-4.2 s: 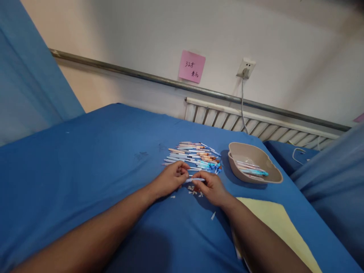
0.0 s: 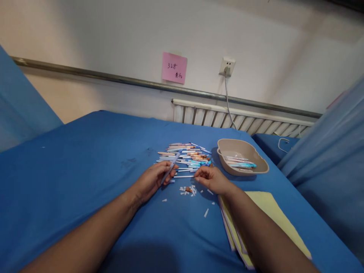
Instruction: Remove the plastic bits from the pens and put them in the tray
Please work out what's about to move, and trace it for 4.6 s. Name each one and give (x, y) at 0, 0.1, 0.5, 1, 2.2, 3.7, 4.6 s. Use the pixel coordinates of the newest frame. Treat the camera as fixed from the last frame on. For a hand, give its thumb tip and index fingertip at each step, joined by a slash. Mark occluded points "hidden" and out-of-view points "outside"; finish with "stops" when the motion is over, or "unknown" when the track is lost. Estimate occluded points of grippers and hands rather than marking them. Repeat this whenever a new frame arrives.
light blue pen: (169, 169) (169, 169) (161, 160) (164, 164) (176, 174) (174, 171) (175, 175)
clear and orange pen piece: hidden hidden (203, 184) (202, 181) (192, 174) (187, 175) (195, 168)
left hand: (173, 168)/(178, 168) (171, 164)/(177, 167) (165, 156)/(169, 155) (171, 162)/(172, 165) (186, 180)/(183, 180) (183, 176)/(184, 177) (184, 180)/(184, 178)
right hand: (196, 180)/(196, 179) (196, 180)/(194, 179) (203, 174)/(202, 177) (212, 190)/(212, 190) (192, 171)/(193, 171) (192, 174)/(191, 174) (195, 169)/(194, 167)

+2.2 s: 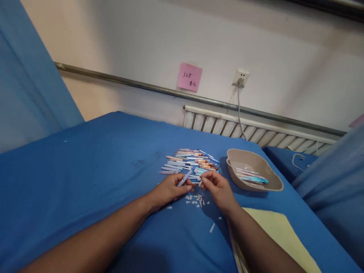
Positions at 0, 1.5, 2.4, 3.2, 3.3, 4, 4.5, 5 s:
light blue pen: (184, 180) (182, 177) (183, 181) (189, 183) (189, 184) (188, 185) (192, 185) (193, 186)
left hand: (194, 187)/(191, 187) (192, 183)/(192, 184) (191, 187)/(191, 185) (192, 187)/(193, 191) (193, 189)/(193, 191) (192, 187)/(193, 193) (195, 188)/(187, 201) (196, 187)/(195, 196)

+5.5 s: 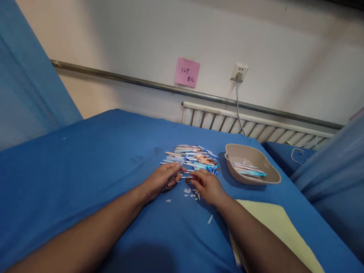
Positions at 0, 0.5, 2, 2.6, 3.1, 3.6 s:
light blue pen: (178, 168) (182, 169) (189, 178) (183, 183) (188, 179) (177, 187)
left hand: (182, 164)/(186, 171) (183, 166)/(187, 174) (191, 180)/(183, 193) (188, 172)/(195, 185) (193, 182)/(189, 185) (182, 166)/(193, 184)
right hand: (192, 181)/(188, 175) (192, 174)/(193, 175) (200, 168)/(195, 175) (209, 164)/(198, 167) (200, 169)/(198, 170) (205, 168)/(194, 172)

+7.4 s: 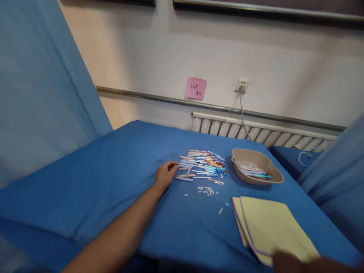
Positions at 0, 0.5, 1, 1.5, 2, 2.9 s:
left hand: (177, 167)/(179, 165) (176, 169)/(179, 167) (177, 168)/(179, 167) (187, 197)/(187, 194) (196, 184)/(198, 183) (198, 187)/(198, 184)

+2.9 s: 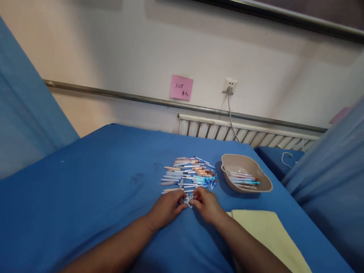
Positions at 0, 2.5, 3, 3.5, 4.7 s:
left hand: (187, 207)/(187, 202) (194, 223)/(193, 228) (179, 187)/(175, 188) (179, 183)/(179, 183) (181, 179)/(181, 180)
right hand: (192, 202)/(192, 196) (197, 192)/(200, 193) (194, 200)/(190, 196) (189, 192)/(193, 192) (182, 191)/(183, 189)

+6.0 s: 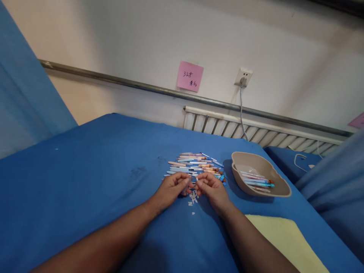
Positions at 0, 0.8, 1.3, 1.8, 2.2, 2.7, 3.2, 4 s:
translucent grey pen barrel: (191, 180) (180, 174) (180, 172) (179, 173) (175, 171) (174, 169) (172, 168) (182, 176)
white pen refill: (195, 187) (195, 187) (195, 187) (195, 187) (192, 191) (191, 182) (195, 176) (209, 173)
left hand: (193, 179)/(192, 180) (181, 166)/(178, 170) (182, 171)/(180, 167) (181, 168)/(182, 170) (177, 165)/(178, 170) (175, 165)/(175, 168) (172, 165)/(176, 163) (186, 176)/(185, 174)
right hand: (198, 182)/(197, 180) (211, 172)/(210, 171) (201, 187)/(200, 186) (201, 188)/(199, 189) (202, 188)/(198, 190) (199, 187)/(195, 187) (200, 178)/(200, 179) (213, 170)/(210, 173)

